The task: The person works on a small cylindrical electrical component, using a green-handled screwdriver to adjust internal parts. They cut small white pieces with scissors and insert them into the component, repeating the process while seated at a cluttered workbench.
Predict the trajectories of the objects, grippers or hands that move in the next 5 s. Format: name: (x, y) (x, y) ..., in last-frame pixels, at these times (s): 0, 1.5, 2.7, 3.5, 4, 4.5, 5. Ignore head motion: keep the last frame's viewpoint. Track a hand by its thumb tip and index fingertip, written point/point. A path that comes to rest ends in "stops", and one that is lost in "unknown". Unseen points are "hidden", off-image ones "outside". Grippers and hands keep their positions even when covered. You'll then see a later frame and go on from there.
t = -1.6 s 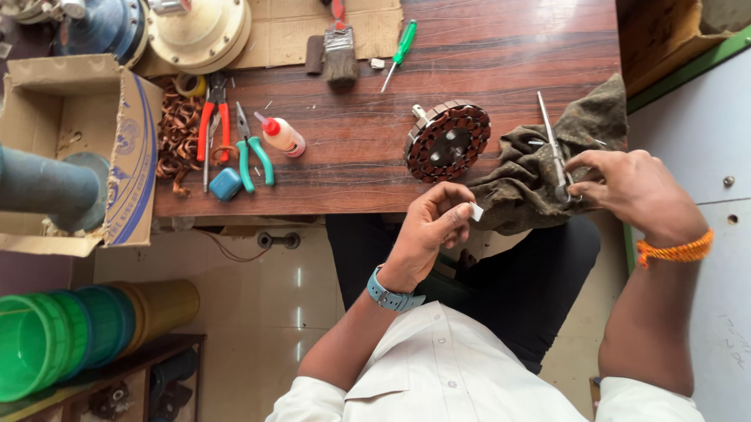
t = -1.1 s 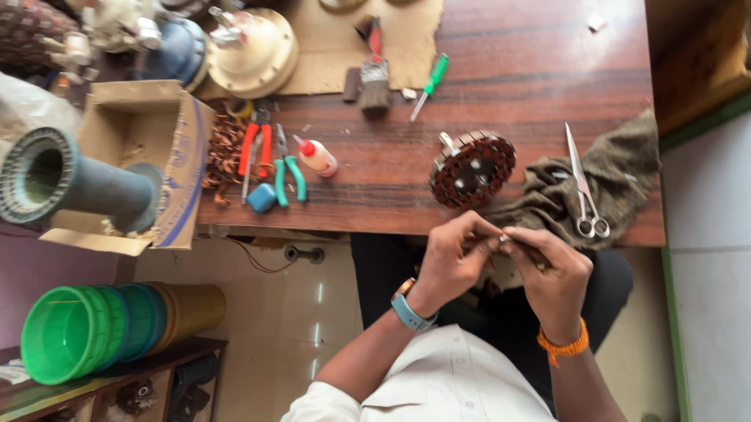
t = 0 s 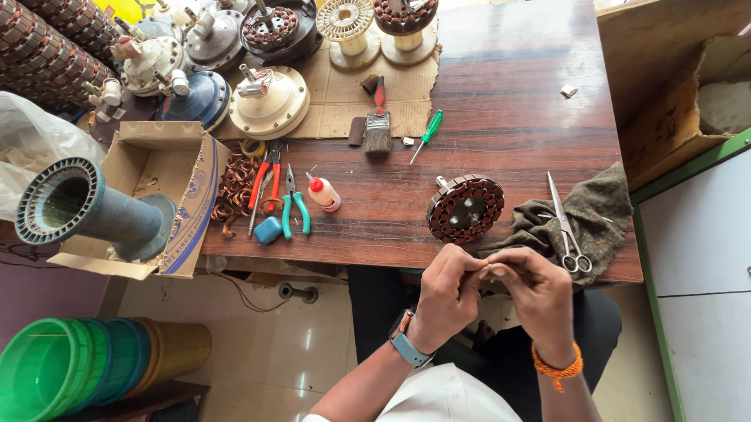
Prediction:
round copper-wound motor stator with shaft: (466, 209) (466, 209) (466, 209) (466, 209) (466, 209) (470, 208) (477, 230)
small white insulation piece: hidden hidden hidden (493, 315) (507, 310) (520, 305) (504, 232)
left hand: (483, 266)/(480, 264) (483, 281)/(486, 279) (498, 282)/(491, 278) (487, 324)/(487, 305) (505, 309)/(494, 300) (471, 202)/(461, 172) (479, 243)/(479, 215)
right hand: (495, 265)/(494, 262) (491, 292)/(497, 281) (509, 274)/(504, 268) (503, 312)/(501, 317) (510, 309)/(502, 313) (529, 307)/(529, 302) (508, 233)/(515, 230)

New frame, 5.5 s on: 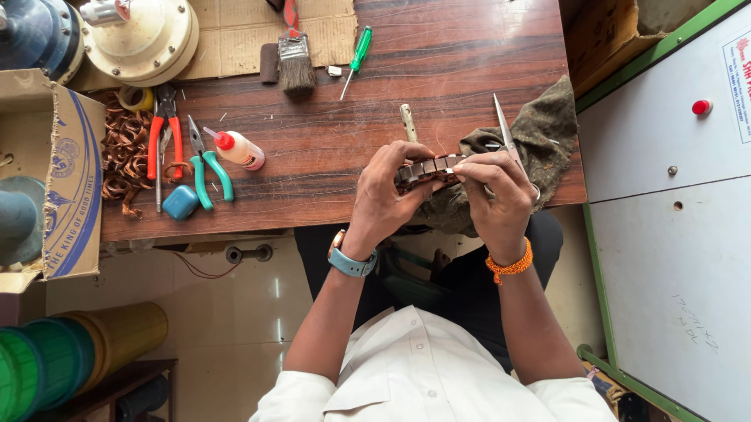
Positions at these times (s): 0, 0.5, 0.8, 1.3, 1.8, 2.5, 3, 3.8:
round copper-wound motor stator with shaft: (427, 171) (430, 168) (428, 167) (428, 168) (429, 162) (452, 160) (458, 157) (435, 175)
small white insulation piece: (449, 171) (444, 174) (443, 172) (441, 169) (438, 166) (461, 165) (466, 163) (438, 181)
left hand: (443, 184)/(431, 153) (438, 182)/(443, 147) (437, 183)/(441, 149) (434, 174)/(433, 145) (431, 172)/(430, 148) (455, 175)/(453, 146) (449, 176)/(453, 143) (442, 190)/(423, 146)
right hand: (456, 169)/(459, 165) (458, 169)/(453, 163) (452, 171)/(444, 163) (452, 168)/(455, 161) (453, 162)/(448, 162) (472, 165)/(467, 161) (477, 166)/(466, 161) (440, 190)/(450, 151)

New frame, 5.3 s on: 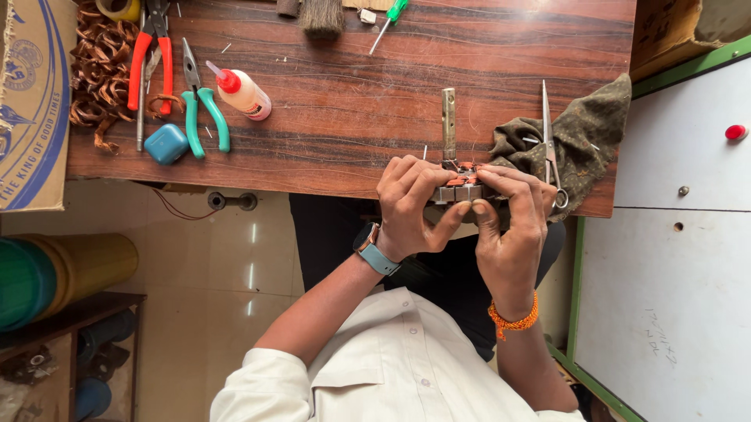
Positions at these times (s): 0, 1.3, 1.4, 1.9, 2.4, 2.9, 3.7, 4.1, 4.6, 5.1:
round copper-wound motor stator with shaft: (459, 189) (432, 180) (439, 171) (409, 135) (374, 121) (471, 122) (489, 184) (493, 168) stops
green-handled screwdriver: (391, 16) (391, 16) (391, 16) (391, 16) (391, 16) (391, 16) (391, 16) (409, 16) (630, 118) (614, 170)
steel scissors: (550, 149) (550, 149) (550, 149) (550, 149) (515, 98) stops
dark olive cloth rag: (554, 150) (554, 150) (554, 150) (530, 153) (470, 150) (494, 141) stops
left hand: (469, 204)/(450, 176) (433, 176)/(422, 123) (440, 173)/(430, 122) (397, 146)/(357, 112) (364, 130)/(300, 80) (457, 140)/(457, 97) (486, 200)/(503, 163) (497, 182)/(506, 146) (495, 189)/(490, 148) (495, 181)/(489, 152)
right hand: (470, 191)/(483, 171) (444, 173)/(448, 146) (458, 163)/(460, 138) (463, 165)/(475, 129) (485, 132)/(483, 121) (532, 161)/(528, 151) (504, 39)/(499, 41) (425, 5)/outside (691, 127)/(668, 118) (604, 188)/(639, 154)

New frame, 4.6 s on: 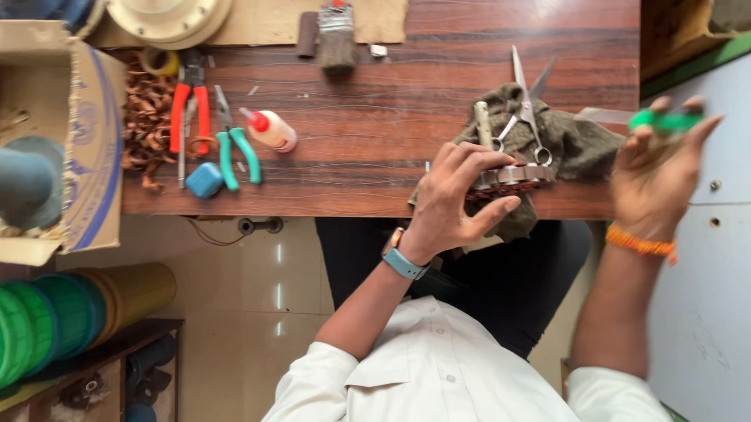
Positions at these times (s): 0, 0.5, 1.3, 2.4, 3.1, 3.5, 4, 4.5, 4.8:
round copper-wound motor stator with shaft: (507, 179) (507, 180) (503, 180) (503, 208) (504, 210) (499, 207) (497, 200) (498, 183) (502, 185)
green-handled screwdriver: (645, 120) (632, 174) (650, 208) (618, 232) (587, 223) (589, 226) (619, 193) (606, 202) (597, 210)
left hand: (513, 200)/(504, 162) (512, 193)/(504, 165) (515, 195)/(512, 151) (523, 233)/(526, 197) (522, 235)/(529, 201) (526, 232)/(529, 196) (518, 217)/(521, 180) (510, 204)/(513, 164) (508, 200)/(515, 164)
right hand: (713, 123)/(688, 115) (626, 191)/(658, 155) (663, 213)/outside (603, 229)/(716, 219) (535, 210)/(549, 204) (536, 212)/(550, 205) (568, 192)/(586, 181) (550, 192)/(566, 180) (539, 193)/(556, 185)

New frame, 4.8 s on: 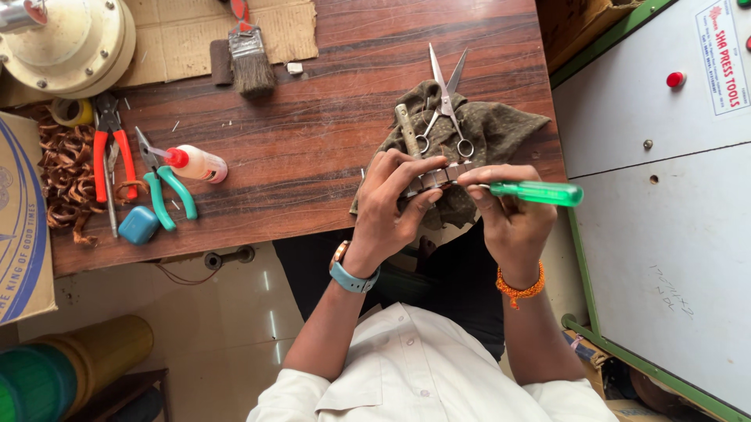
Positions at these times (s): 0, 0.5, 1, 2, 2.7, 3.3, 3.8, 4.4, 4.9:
round copper-wound motor stator with shaft: (434, 179) (420, 169) (434, 179) (428, 178) (424, 174) (428, 171) (421, 172) (420, 180) (429, 189)
green-handled screwdriver: (516, 190) (512, 168) (547, 176) (524, 174) (512, 174) (494, 186) (471, 197) (555, 211) (519, 223)
left hand: (444, 193)/(442, 157) (415, 181)/(406, 146) (431, 196)/(436, 161) (426, 195)/(429, 158) (427, 193)/(430, 151) (441, 179)/(433, 147) (428, 187)/(416, 143) (414, 200)/(420, 174) (433, 218)/(442, 181)
right hand: (471, 182)/(486, 171) (476, 165)/(483, 157) (518, 179)/(521, 165) (484, 175)/(493, 163) (475, 174)/(483, 162) (456, 181)/(462, 169) (440, 188)/(442, 179) (515, 201)/(516, 197) (477, 215)/(485, 210)

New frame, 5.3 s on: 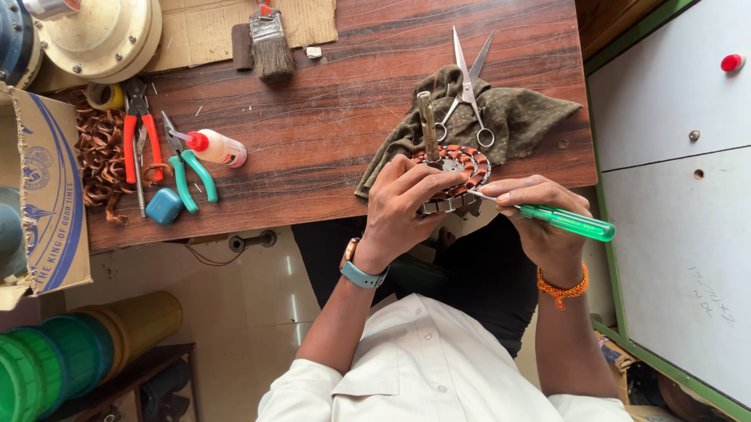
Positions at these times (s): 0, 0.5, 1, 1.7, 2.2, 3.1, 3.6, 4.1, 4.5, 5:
round copper-wound motor stator with shaft: (448, 178) (450, 178) (452, 179) (467, 161) (451, 167) (442, 178) (456, 156) (444, 178) (442, 164) (455, 172)
green-handled screwdriver: (540, 213) (534, 207) (531, 207) (621, 231) (412, 287) (433, 320) (447, 341) (587, 248) (598, 221) (627, 227)
left hand: (448, 209)/(462, 173) (452, 210)/(466, 173) (462, 202)/(472, 173) (482, 185)/(486, 155) (465, 188)/(464, 164) (441, 203)/(452, 183) (456, 177)/(456, 154) (445, 203)/(451, 173) (452, 181)/(446, 151) (465, 195)/(469, 164)
right hand: (499, 204)/(503, 198) (494, 202)/(496, 195) (482, 199)/(490, 192) (562, 229)/(542, 226) (399, 307)/(358, 315) (431, 403)/(386, 397) (433, 302)/(392, 280) (586, 256)/(562, 252) (593, 235)/(565, 223) (633, 231)/(602, 223)

